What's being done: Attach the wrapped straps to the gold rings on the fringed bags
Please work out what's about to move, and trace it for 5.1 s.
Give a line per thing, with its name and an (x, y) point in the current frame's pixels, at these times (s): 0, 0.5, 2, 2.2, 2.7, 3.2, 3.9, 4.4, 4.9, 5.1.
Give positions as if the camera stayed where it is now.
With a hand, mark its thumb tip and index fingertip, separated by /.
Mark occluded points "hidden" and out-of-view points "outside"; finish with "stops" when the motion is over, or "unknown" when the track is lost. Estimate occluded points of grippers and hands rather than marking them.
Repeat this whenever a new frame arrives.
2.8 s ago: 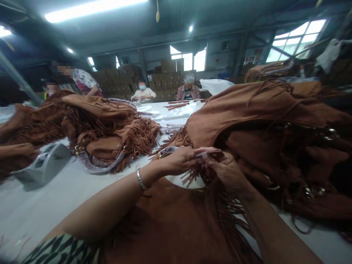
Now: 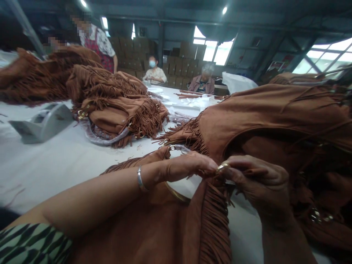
brown fringed suede bag: (168, 224) (158, 213) (154, 213) (152, 213) (157, 207) (157, 201) (153, 208) (150, 215) (151, 222) (150, 225)
plastic-wrapped brown strap: (186, 150) (179, 147) (209, 173) (224, 169) (219, 162) (206, 154) (188, 142) (201, 157) (185, 157) (183, 156)
left hand: (216, 172)/(216, 176) (216, 180)/(203, 168) (206, 164)/(196, 162) (206, 191)/(194, 178) (214, 183)/(199, 177) (211, 175)/(200, 172) (208, 170)/(200, 166) (215, 175)/(199, 174) (209, 181)/(199, 177) (209, 182)/(201, 177)
right hand: (224, 170)/(228, 169) (213, 167)/(212, 163) (225, 149)/(227, 150) (258, 141)/(261, 145) (265, 143)/(263, 146) (246, 149)/(245, 137) (208, 164)/(209, 140) (239, 160)/(235, 174) (223, 186)/(226, 201) (216, 186)/(220, 199)

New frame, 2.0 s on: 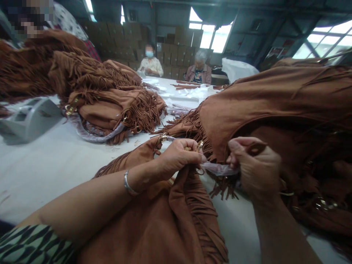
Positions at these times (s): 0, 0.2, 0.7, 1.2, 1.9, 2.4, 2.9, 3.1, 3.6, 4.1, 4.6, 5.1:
brown fringed suede bag: (157, 216) (155, 216) (160, 208) (160, 202) (156, 210) (153, 218) (154, 223) (153, 226) (152, 225) (151, 226) (153, 224) (157, 218)
plastic-wrapped brown strap: (215, 168) (230, 163) (224, 156) (210, 148) (191, 136) (206, 151) (188, 152) (185, 151) (186, 152) (188, 151) (185, 150) (210, 165)
left hand: (213, 159)/(200, 157) (215, 191)/(199, 175) (222, 180)/(204, 173) (218, 171)/(204, 167) (215, 166)/(205, 161) (223, 172)/(204, 170) (216, 177)/(204, 173) (214, 178)/(205, 172) (209, 177)/(204, 171) (209, 175)/(203, 171) (207, 174)/(206, 170) (197, 143)/(205, 144)
right hand: (232, 142)/(233, 143) (270, 132)/(273, 135) (280, 133)/(275, 137) (256, 141)/(256, 127) (214, 158)/(215, 132) (250, 153)/(244, 169) (233, 183)/(235, 198) (224, 183)/(227, 195) (220, 182)/(221, 193) (219, 181)/(219, 191) (217, 174)/(221, 185) (224, 161)/(228, 174)

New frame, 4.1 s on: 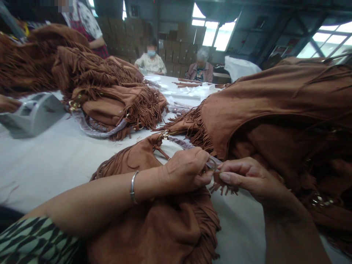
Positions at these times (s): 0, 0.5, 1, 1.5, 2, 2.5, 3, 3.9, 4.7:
brown fringed suede bag: (154, 216) (156, 214) (160, 208) (164, 206) (165, 208) (163, 213) (159, 217) (159, 223) (160, 232)
plastic-wrapped brown strap: (190, 147) (187, 145) (211, 160) (212, 153) (192, 142) (198, 146) (200, 150) (193, 155) (194, 161)
left hand: (210, 170)/(204, 166) (208, 169)/(207, 165) (199, 139)/(206, 140) (201, 139)/(211, 144) (213, 150)/(214, 151) (210, 152)/(221, 164) (221, 172)/(230, 187) (228, 184)/(230, 204) (234, 195)/(233, 213)
right hand: (220, 175)/(219, 185) (218, 168)/(221, 179) (225, 156)/(228, 168) (227, 153)/(223, 164) (227, 148)/(224, 154) (234, 144)/(229, 153) (227, 153)/(222, 155) (220, 164)/(216, 169) (222, 174)/(218, 179)

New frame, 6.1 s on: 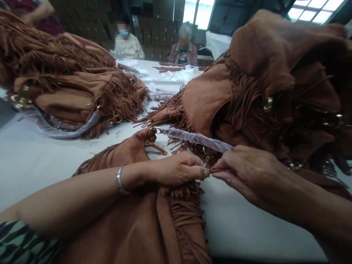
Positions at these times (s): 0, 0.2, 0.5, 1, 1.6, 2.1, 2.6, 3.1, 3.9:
brown fringed suede bag: (140, 213) (138, 215) (134, 221) (131, 229) (131, 229) (134, 224) (137, 222) (140, 210) (141, 204)
plastic-wrapped brown strap: (198, 139) (202, 141) (202, 144) (201, 148) (197, 145) (198, 146) (194, 142) (193, 143) (187, 138)
left hand: (215, 173)/(201, 180) (214, 176)/(200, 180) (210, 180)/(200, 179) (207, 192)/(194, 194) (209, 187)/(198, 185) (218, 188)/(192, 188) (214, 185)/(209, 189) (212, 174)/(206, 176) (198, 162)/(209, 191)
right hand: (219, 173)/(223, 175) (221, 176)/(226, 182) (222, 182)/(221, 180) (219, 192)/(214, 184) (215, 176)/(215, 167) (218, 182)/(210, 171) (213, 173)/(210, 177) (217, 164)/(216, 172) (212, 152)/(219, 162)

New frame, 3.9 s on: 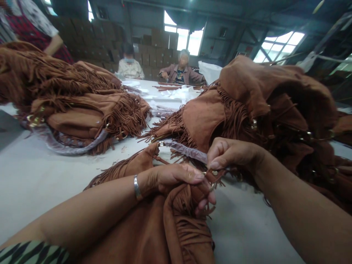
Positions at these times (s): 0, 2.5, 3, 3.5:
brown fringed suede bag: (154, 216) hidden (55, 79) (55, 79)
plastic-wrapped brown strap: (190, 153) hidden (85, 60) (85, 60)
brown fringed suede bag: (269, 88) (269, 88) (312, 77) outside

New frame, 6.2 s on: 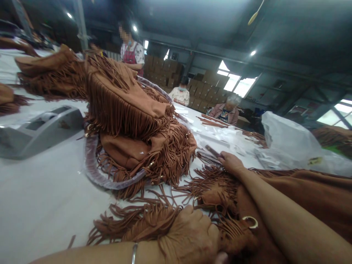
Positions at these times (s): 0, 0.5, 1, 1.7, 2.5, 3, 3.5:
brown fringed suede bag: (165, 235) (175, 254) hidden hidden hidden hidden hidden
left hand: (225, 261)/(209, 238) (223, 251)/(213, 239) unknown
right hand: (216, 156)/(218, 156) outside unknown

